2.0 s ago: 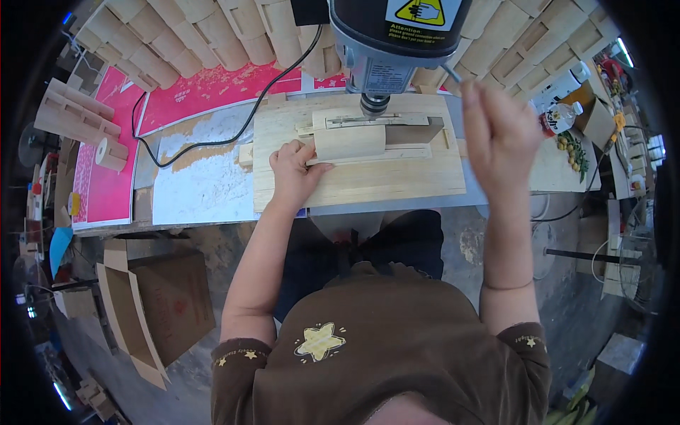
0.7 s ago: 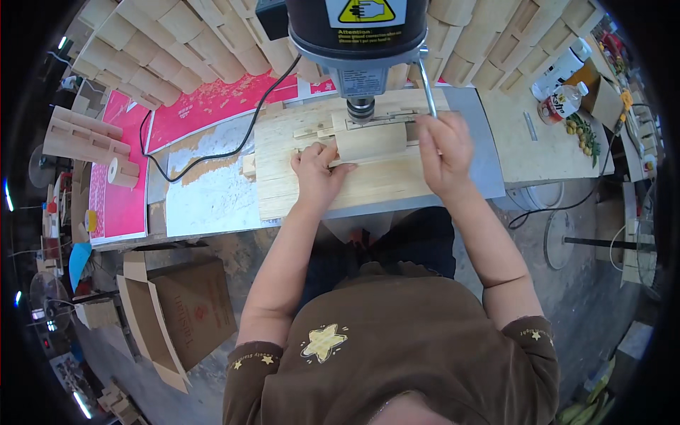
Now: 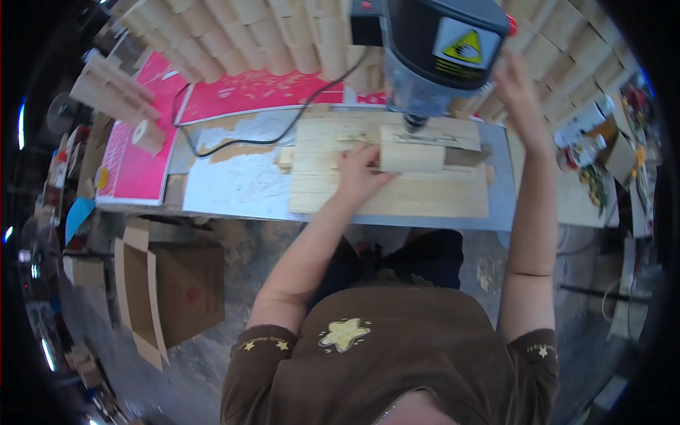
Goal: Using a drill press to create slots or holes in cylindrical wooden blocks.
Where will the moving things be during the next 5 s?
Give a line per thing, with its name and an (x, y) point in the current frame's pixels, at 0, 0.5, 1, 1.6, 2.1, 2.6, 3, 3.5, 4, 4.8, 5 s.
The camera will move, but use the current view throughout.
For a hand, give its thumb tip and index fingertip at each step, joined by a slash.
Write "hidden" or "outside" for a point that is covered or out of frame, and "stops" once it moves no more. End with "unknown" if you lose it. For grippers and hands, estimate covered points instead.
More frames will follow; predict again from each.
slotted cylindrical wooden block: (412, 150) (326, 173) (399, 184) (390, 149) (390, 152) (390, 150) (411, 152) (409, 153) (403, 152) (352, 189) (314, 200)
wooden jig with guide arm: (462, 157) (430, 187) (443, 189) (436, 155) (442, 159) (439, 158) (461, 158) (459, 158) (453, 156) (415, 202) (417, 216)
drill press feed lever with red knob: (508, 32) hidden hidden hidden (510, 60) (479, 121) (507, 57) (488, 115) (493, 91) (507, 50) (510, 40)
left hand: (396, 175)/(389, 155) (310, 176)/(308, 174) (374, 178)/(365, 185) (370, 180)/(362, 154) (369, 181)/(366, 160) (367, 181)/(363, 157) (381, 181)/(377, 157) (384, 180)/(380, 161) (382, 182)/(376, 160) (324, 213)/(319, 193) (289, 211)/(286, 195)
right hand: (490, 72)/(487, 60) (461, 182)/(462, 166) (451, 188)/(452, 170) (442, 154)/(443, 134) (507, 7)/(500, 28) (457, 154)/(459, 147) (508, 17)/(503, 34) (486, 141)/(486, 136) (495, 81)/(501, 67) (451, 206)/(453, 186) (464, 218)/(466, 198)

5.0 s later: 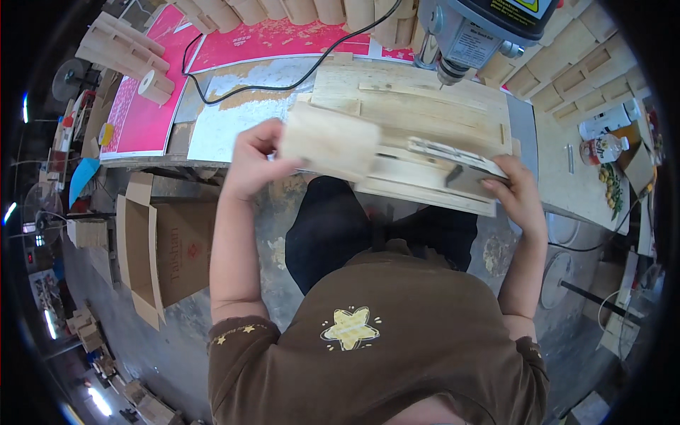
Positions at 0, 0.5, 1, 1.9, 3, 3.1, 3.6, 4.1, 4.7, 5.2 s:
slotted cylindrical wooden block: (330, 142) (294, 138) (128, 94) (136, 72) stops
slotted cylindrical wooden block: hidden hidden hidden hidden hidden hidden (593, 71) (334, 123) (412, 126) (433, 109)
wooden jig with guide arm: (441, 175) (433, 174) (438, 171) (441, 155) (465, 141) (465, 141) (465, 141) (443, 133) (459, 136) (479, 124)
left hand: (300, 157)/(298, 139) (255, 125)/(256, 137) (133, 98)/(118, 97) (130, 13)/(112, 14) (326, 77)/(303, 33) (335, 54)/outside (532, 82)/outside (315, 99)/(299, 91) (398, 120)/(372, 101) (408, 147)/(394, 107)
right hand: (488, 185)/(492, 165) (487, 178)/(489, 164) (494, 191)/(499, 180) (485, 186)/(492, 170) unknown

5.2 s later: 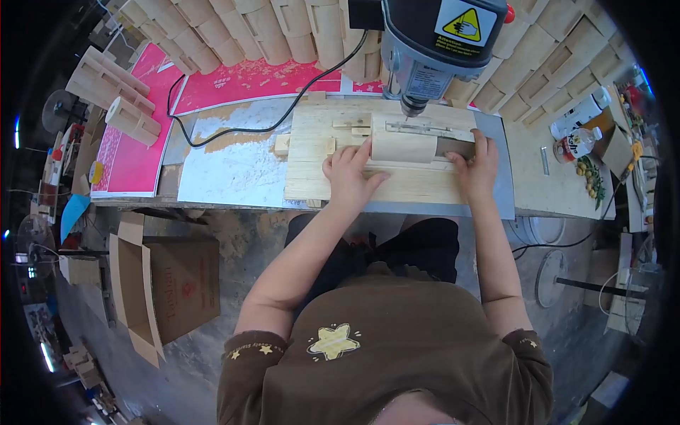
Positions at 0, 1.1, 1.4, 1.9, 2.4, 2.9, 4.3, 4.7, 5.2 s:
slotted cylindrical wooden block: (404, 139) (381, 136) (383, 135) (405, 137) (403, 138) (405, 136) (399, 178) (400, 136) (385, 137)
wooden jig with guide arm: (448, 147) (433, 143) (433, 142) (454, 144) (440, 144) (454, 144) (439, 182) (442, 144) (435, 145)
drill press feed lever with red knob: (504, 23) (480, 86) (467, 101) (478, 35) (462, 103) (475, 35) hidden hidden hidden
left hand: (383, 178)/(367, 142) (361, 167)/(357, 142) (361, 163)/(357, 145) (384, 166)/(380, 142) (383, 167)/(377, 144) (383, 166)/(376, 145) (381, 196)/(362, 177) (381, 177)/(366, 140) (364, 167)/(359, 143)
right hand: (449, 155)/(472, 129) (494, 99)/(497, 95) (458, 135)/(460, 123) outside/(494, 4) (459, 136)/(462, 128) outside/(492, 9) (444, 185)/(451, 168) (442, 146)/(448, 126) (539, 37)/(543, 24)

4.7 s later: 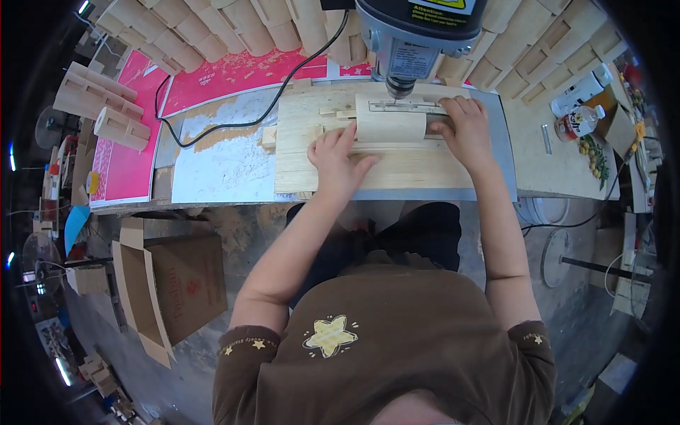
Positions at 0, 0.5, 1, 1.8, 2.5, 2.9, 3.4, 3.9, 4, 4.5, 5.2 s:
slotted cylindrical wooden block: (390, 119) (374, 121) (372, 120) (397, 120) (397, 121) (397, 120) (304, 168) (362, 169) (386, 162) (389, 118) (373, 121)
wooden jig with guide arm: (435, 124) (429, 126) (429, 125) (450, 125) (450, 127) (452, 126) (415, 168) (418, 171) (432, 165) (432, 124) (429, 125)
drill press feed lever with red knob: hidden hidden (474, 73) (488, 8) (474, 76) (480, 18) hidden hidden hidden hidden (494, 12)
left hand: (373, 163)/(354, 125) (355, 154)/(347, 129) (355, 153)/(346, 127) (377, 150)/(369, 129) (375, 151)/(366, 127) (381, 149)/(370, 126) (286, 170)/(284, 174) (338, 159)/(335, 172) (365, 166)/(355, 171) (369, 156)/(352, 124) (353, 153)/(346, 126)
right hand: (435, 127)/(440, 106) (533, 7)/outside (473, 105)/(473, 95) outside (474, 99)/(476, 90) (480, 19)/(476, 17) (448, 163)/(452, 147) (437, 167)/(445, 151) (435, 167)/(442, 150) (432, 126)/(436, 103) outside

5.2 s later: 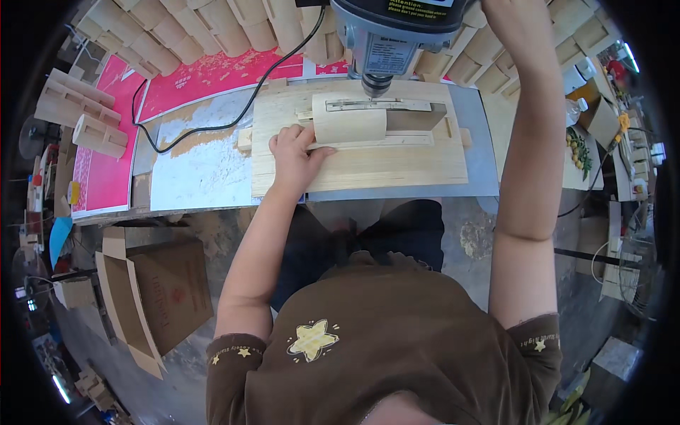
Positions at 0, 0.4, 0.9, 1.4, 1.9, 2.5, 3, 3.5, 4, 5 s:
slotted cylindrical wooden block: (350, 119) (349, 118) (369, 116) (375, 118) (370, 114) (337, 130) (157, 186) (129, 164) (65, 123) (65, 124)
wooden jig with guide arm: (407, 121) (407, 122) (424, 121) (428, 123) (427, 116) (406, 138) (382, 166) (396, 175) (402, 185) (383, 161)
drill press feed lever with red knob: (475, 5) (448, 77) (477, 5) (455, 70) (462, 54) hidden hidden hidden hidden outside
left hand: (330, 153)/(322, 125) (330, 152)/(322, 124) (345, 150)/(336, 121) (353, 152)/(345, 124) (351, 151)/(340, 127) (316, 151)/(304, 127) (171, 183)/(154, 169) (156, 167)/(135, 165) (77, 122)/(67, 134) (162, 129)/(134, 117)
right hand: outside (436, 111)/(436, 101) outside (465, 95)/(461, 93) (474, 55)/(473, 47) (431, 142)/(431, 125) (435, 167)/(436, 150) (448, 177)/(450, 162) (448, 190)/(446, 176) (444, 166)/(445, 133)

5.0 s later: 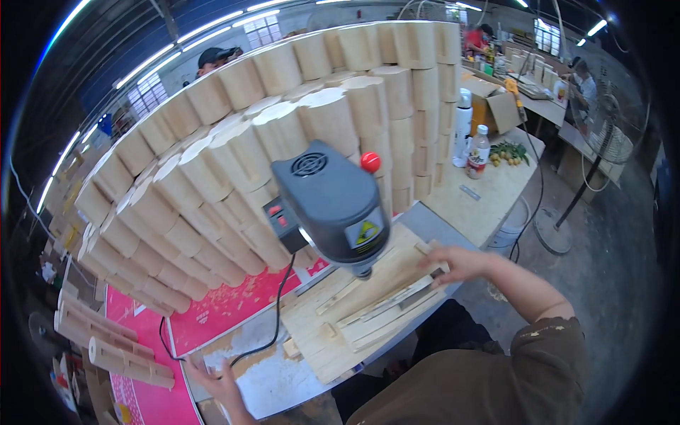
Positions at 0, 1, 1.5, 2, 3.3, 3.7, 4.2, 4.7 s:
slotted cylindrical wooden block: hidden (442, 251) (329, 358) (349, 340) (358, 292) (358, 293) (355, 296) (360, 292)
wooden jig with guide arm: (395, 306) (448, 307) (398, 307) (399, 302) (391, 273) (396, 267) stops
drill press feed lever with red knob: (371, 170) (371, 170) (371, 170) hidden hidden (378, 163) (396, 233) (379, 193)
left hand: (215, 361)/(183, 356) (430, 320)/(388, 301) (309, 366)/(286, 359) (327, 339)/(314, 336) (359, 324)/(341, 310) (360, 324)/(343, 310) (357, 326)/(340, 311) (364, 320)/(346, 307)
right hand: (435, 279)/(420, 259) (465, 253)/(467, 191) (417, 287)/(411, 267) (416, 280)/(409, 266) (399, 276)/(394, 241) (364, 141)/(361, 150) (408, 258)/(401, 251) (369, 162)/(367, 163)

